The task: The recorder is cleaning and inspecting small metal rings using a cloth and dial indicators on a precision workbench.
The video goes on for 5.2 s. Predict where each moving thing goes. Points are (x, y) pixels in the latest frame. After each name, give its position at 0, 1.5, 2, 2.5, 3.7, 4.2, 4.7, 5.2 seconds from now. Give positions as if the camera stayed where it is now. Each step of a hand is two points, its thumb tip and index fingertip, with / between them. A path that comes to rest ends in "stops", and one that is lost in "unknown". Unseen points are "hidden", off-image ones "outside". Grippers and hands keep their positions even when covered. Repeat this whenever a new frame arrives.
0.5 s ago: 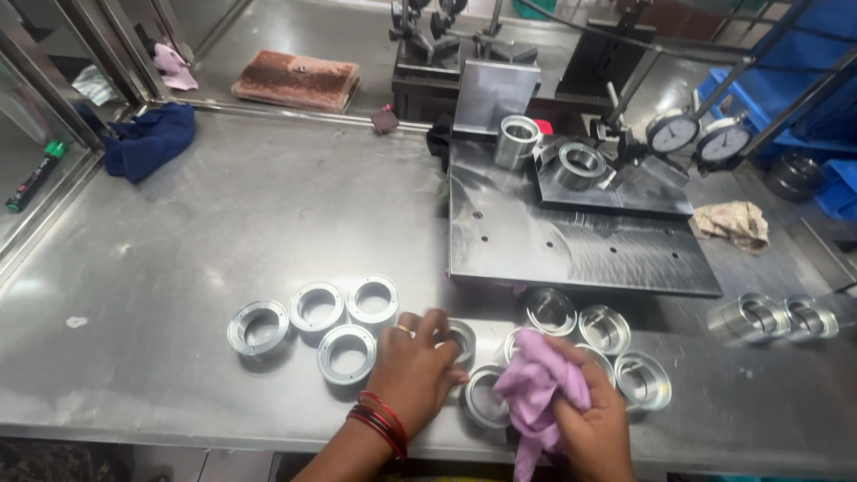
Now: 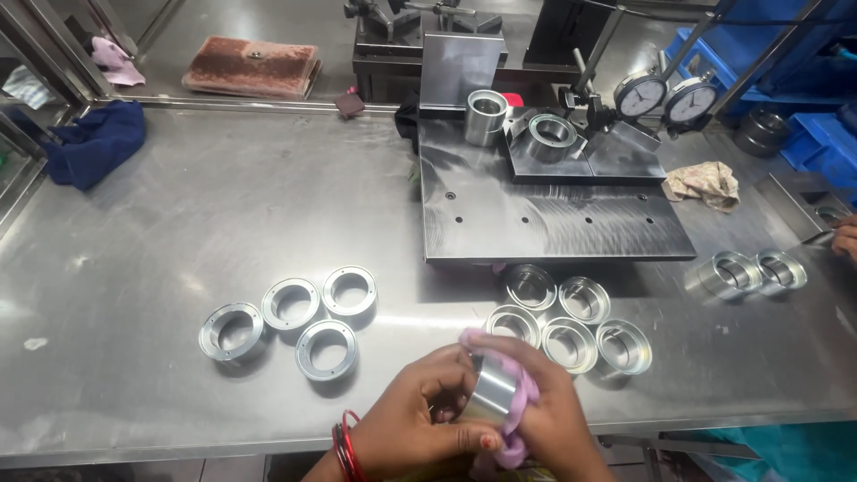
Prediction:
pink cloth: (516, 395) (519, 352) (517, 395) (531, 402) (559, 379) (510, 388) (524, 381) (569, 419)
shiny metal ring: (491, 391) (402, 303) stops
shiny metal ring: hidden (474, 376) (501, 405) (510, 387) (389, 364) stops
shiny metal ring: (513, 329) (513, 329) (513, 329) (513, 329) (513, 329) (515, 363) (518, 405) (538, 354)
left hand: (497, 436)/(480, 402) (453, 413)/(460, 390) (504, 431)/(506, 402) (511, 437)/(507, 411) (475, 364)/(494, 342) (528, 428)/(526, 399) (529, 441)/(517, 409) (500, 360)/(517, 320)
right hand: (475, 390)/(465, 346) (537, 376)/(523, 313) (487, 406)/(472, 366) (512, 393)/(487, 352) (557, 370)/(545, 327) (514, 395)/(489, 373) (514, 385)/(496, 352) (565, 417)/(563, 360)

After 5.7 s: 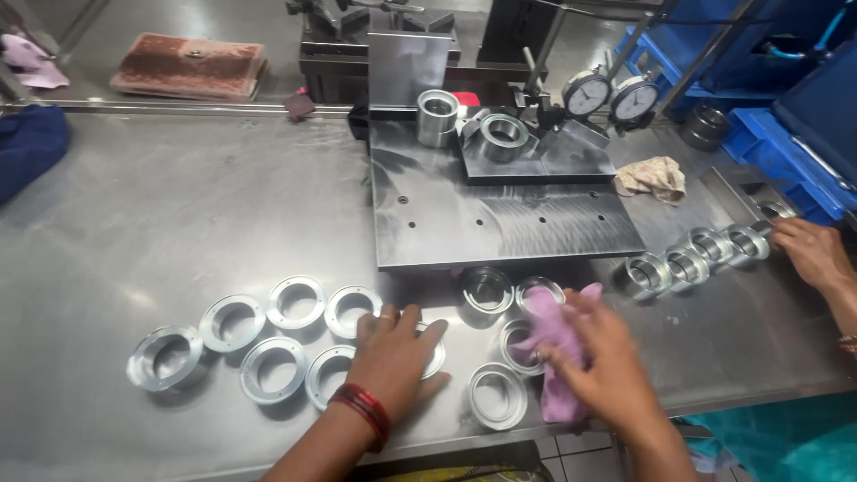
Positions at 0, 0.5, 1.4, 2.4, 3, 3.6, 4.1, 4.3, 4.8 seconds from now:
pink cloth: (560, 351) (572, 370) (537, 452) (575, 366) (553, 384) (521, 409) (577, 441) (534, 434) (568, 387)
shiny metal ring: (420, 351) (407, 336) stops
shiny metal ring: (497, 396) (468, 376) (503, 406) hidden (408, 392) stops
shiny metal ring: (524, 345) (524, 345) (524, 345) (524, 345) (518, 374) (504, 417) (530, 373) (484, 374) (476, 381)
left hand: (437, 377)/(444, 328) (479, 410)/(460, 401) (497, 454)/(485, 428) (465, 399)/(479, 380) (523, 410)/(506, 397) (509, 458)/(491, 433) (478, 380)/(503, 338) (478, 393)/(491, 326) (495, 418)/(493, 349)
right hand: (546, 349)/(559, 304) (573, 384)/(574, 342) (522, 420)/(503, 382) (557, 364)/(561, 326) (558, 418)/(546, 366) (489, 421)/(480, 370) (562, 431)/(559, 373) (513, 440)/(520, 394) (571, 372)/(568, 321)

